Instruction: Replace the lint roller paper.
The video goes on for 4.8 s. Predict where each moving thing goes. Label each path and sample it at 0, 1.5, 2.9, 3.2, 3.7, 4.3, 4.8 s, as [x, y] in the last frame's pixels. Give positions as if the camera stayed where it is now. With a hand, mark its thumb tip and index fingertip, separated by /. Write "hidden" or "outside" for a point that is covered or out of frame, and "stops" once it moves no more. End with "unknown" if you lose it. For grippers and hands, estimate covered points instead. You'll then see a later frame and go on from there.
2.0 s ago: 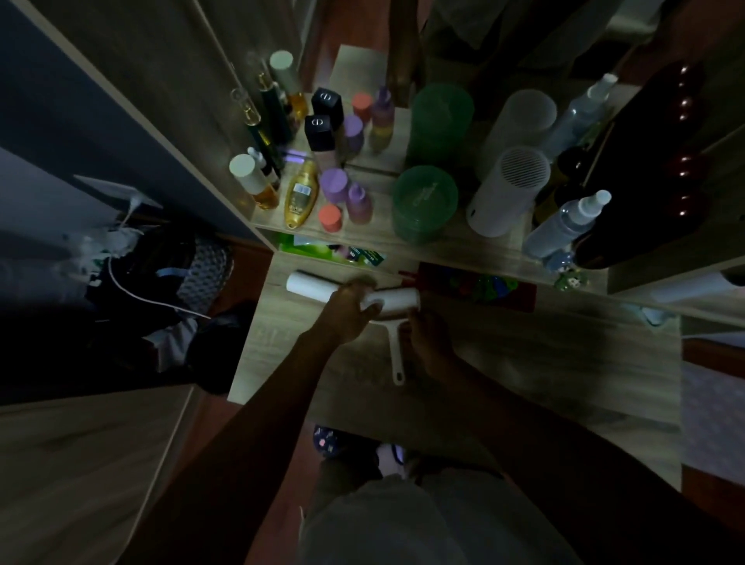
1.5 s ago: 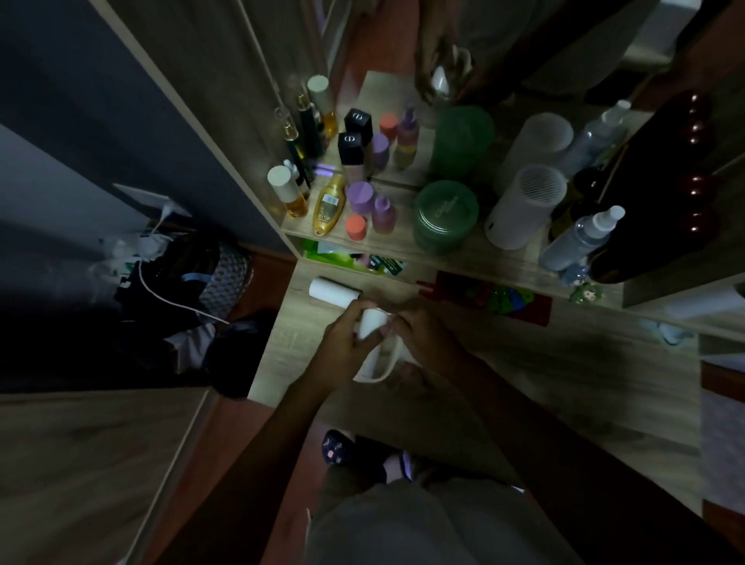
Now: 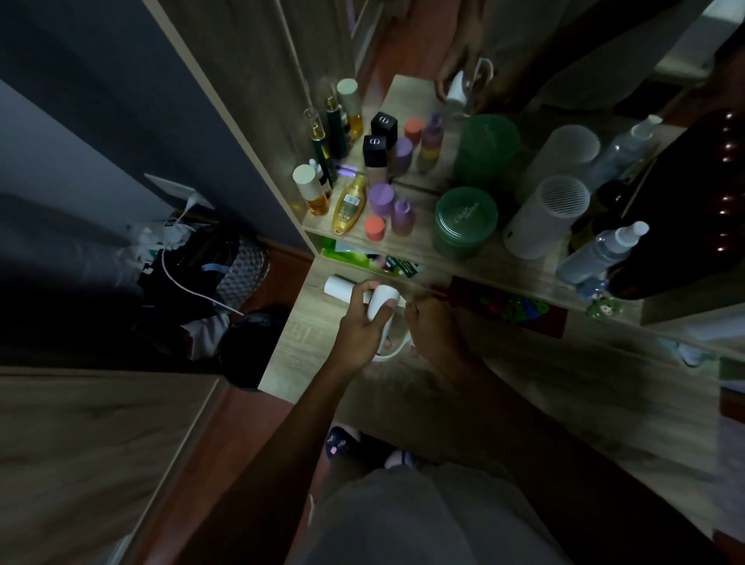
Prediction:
white lint roller handle: [406, 339] [420, 363] [422, 373] stops
white lint paper roll: [382, 305] [370, 303] [372, 344] [371, 344] [374, 341] [357, 333] [336, 327]
round white end cap: hidden hidden [387, 329] [387, 330] [392, 328] [398, 312] [393, 313]
left hand: [391, 300]/[383, 287] [379, 300]/[363, 293] [385, 341]/[372, 339] [385, 339]/[371, 339] [387, 336]/[375, 336] [372, 312]/[362, 324] [331, 302]/[340, 311]
right hand: [411, 307]/[411, 321] [420, 329]/[426, 332] [386, 330]/[384, 326] [389, 329]/[384, 324] [392, 325]/[390, 325] [400, 310]/[402, 308] [397, 310]/[398, 312]

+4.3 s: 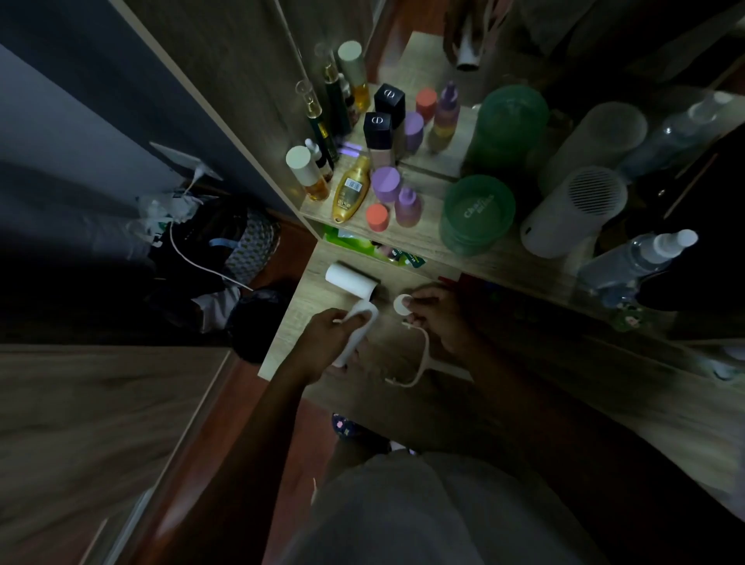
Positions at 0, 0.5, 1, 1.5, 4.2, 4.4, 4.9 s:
white lint paper roll: [355, 330] [333, 323] [338, 309] [349, 308] [189, 411] [216, 385] [263, 354]
round white end cap: hidden [336, 350] [369, 315] [383, 313] hidden hidden hidden
left hand: [371, 310]/[362, 319] [329, 297]/[339, 306] [334, 297]/[348, 304] [345, 295]/[346, 298] unknown
right hand: [404, 304]/[407, 301] [402, 301]/[402, 305] [386, 315]/[382, 309] [370, 333]/[387, 308] [203, 393]/[206, 392] [225, 374]/[231, 369] [274, 363]/[276, 346]

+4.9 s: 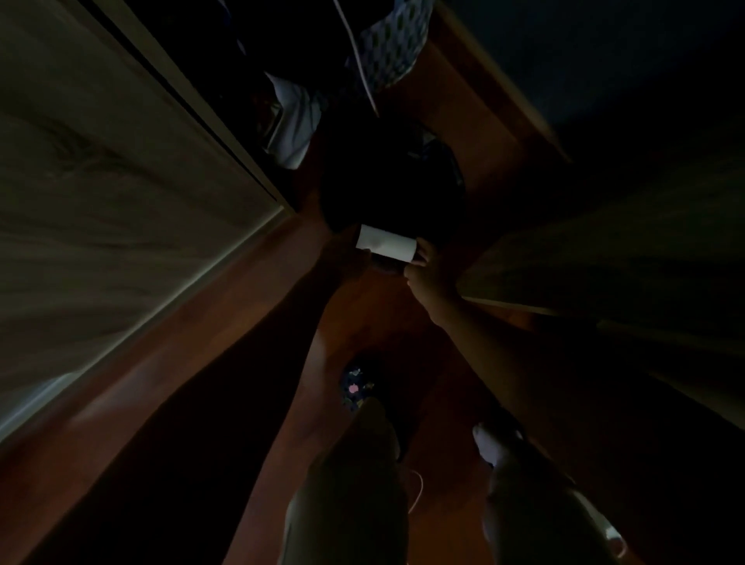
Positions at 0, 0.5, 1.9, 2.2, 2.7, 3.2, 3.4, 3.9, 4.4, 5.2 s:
right hand: [407, 269]/[413, 240] [427, 262]/[428, 238] outside outside unknown

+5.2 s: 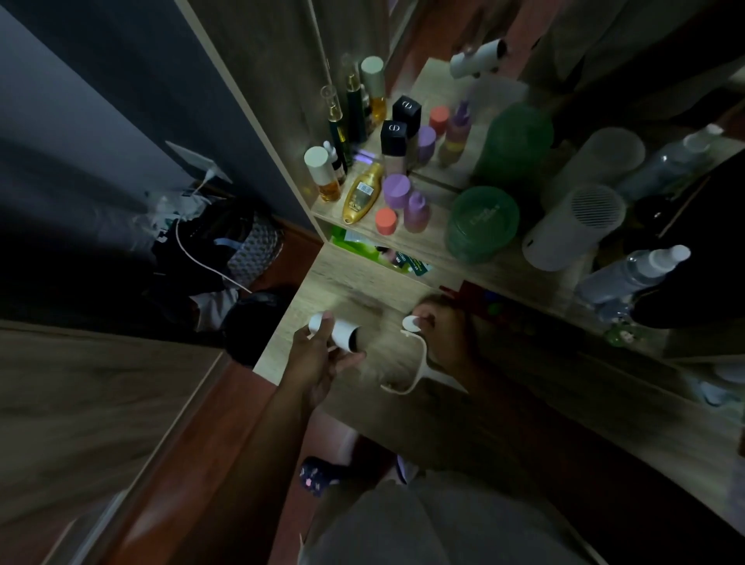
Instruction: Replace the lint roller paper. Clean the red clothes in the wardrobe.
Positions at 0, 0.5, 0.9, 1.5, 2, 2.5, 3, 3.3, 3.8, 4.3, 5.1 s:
white lint roller handle: [425, 370] [425, 370] [425, 370] [425, 370] [421, 370] [410, 362] [367, 315] [368, 319] [372, 324] [377, 312] [347, 313]
white lint paper roll: [335, 332] [322, 326] [327, 325] [333, 323] [326, 313] [317, 321] [318, 320] [322, 323] [331, 329] [340, 313] [313, 313]
round white end cap: [314, 323] [300, 319] [302, 317] [310, 312] [303, 293] [293, 300] [299, 292] [305, 293] [317, 290] [332, 269] [305, 266]
round white end cap: [412, 324] [355, 333] [349, 333] [355, 333] [351, 335] [341, 343] [335, 350] [338, 357] [341, 369] [345, 359] [315, 360]
left hand: [332, 315]/[342, 323] [314, 309]/[325, 316] [315, 308]/[328, 316] [323, 304]/[332, 311] [327, 301]/[308, 292] [316, 306]/[298, 296] [317, 307]/[308, 290] [321, 312]/[314, 291] [333, 314]/[332, 293] [340, 306]/[331, 266] [316, 308]/[292, 252]
right hand: [417, 321]/[416, 316] [365, 331]/[366, 321] [358, 327]/[359, 319] [359, 328]/[366, 322] [408, 330]/[415, 335] [405, 341]/[412, 367] [360, 288]/[391, 316] [362, 295]/[391, 321] [371, 297]/[388, 325] [370, 279]/[384, 302] [343, 282]/[362, 305]

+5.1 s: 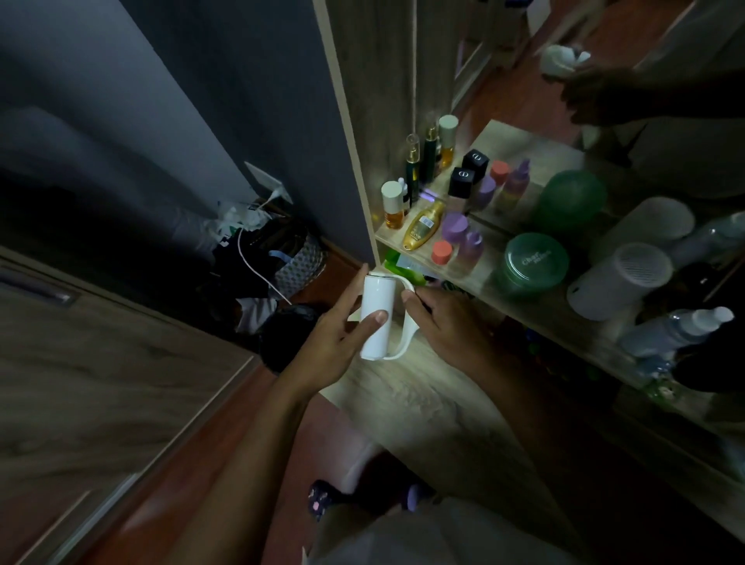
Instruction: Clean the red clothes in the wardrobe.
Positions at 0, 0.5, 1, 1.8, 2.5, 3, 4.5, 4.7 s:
white lint roller handle: [410, 319] [177, 317] outside outside outside outside outside outside
white lint paper roll: [377, 317] [165, 310] outside outside outside outside outside outside
round white end cap: [380, 275] [157, 261] outside hidden hidden hidden hidden hidden
round white end cap: [372, 358] [169, 358] outside outside outside hidden hidden hidden
wooden sliding wardrobe door: [105, 379] [105, 379] [105, 379] outside outside outside hidden hidden
left hand: [383, 311]/[369, 262] [148, 306]/[132, 276] outside outside/[3, 297] outside outside outside outside
right hand: [407, 294]/[418, 317] [189, 281]/[226, 305] outside [1, 243]/[30, 269] outside outside outside outside

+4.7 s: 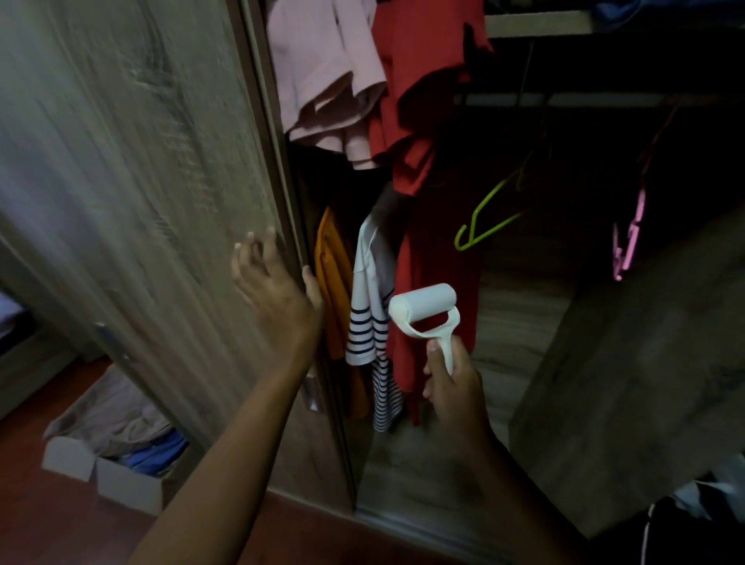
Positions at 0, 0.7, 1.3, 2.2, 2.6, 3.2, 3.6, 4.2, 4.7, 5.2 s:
white lint roller handle: [443, 334] [442, 279] [411, 365] [418, 368] [436, 305] [425, 346] [426, 351] [451, 262] [415, 356] [412, 331]
white lint paper roll: [423, 303] [420, 254] [392, 355] [392, 357] [408, 288] [401, 334] [402, 340] [436, 241] [392, 349] [383, 316]
wooden sliding wardrobe door: [163, 221] [186, 212] stops
red long-sleeved shirt: [436, 268] [414, 282] [392, 288] [377, 297] [374, 292] [370, 293] [372, 295] [362, 298] [358, 295] [357, 293]
left hand: [307, 268]/[267, 235] [393, 295]/[394, 291] [390, 296]/[398, 295] [393, 297]/[404, 293] [380, 296]/[385, 295] [375, 292]/[382, 293] [380, 294]/[384, 297] [369, 295]/[381, 295] [375, 284]/[372, 293] [366, 286]/[362, 299]
right hand: [432, 343]/[424, 349] [439, 292]/[434, 291] [420, 378]/[416, 377] [426, 379]/[424, 382] [440, 319]/[437, 322] [432, 361]/[428, 358] [430, 363]/[428, 366] [451, 274]/[446, 274] [424, 369]/[422, 368] [421, 345]/[411, 337]

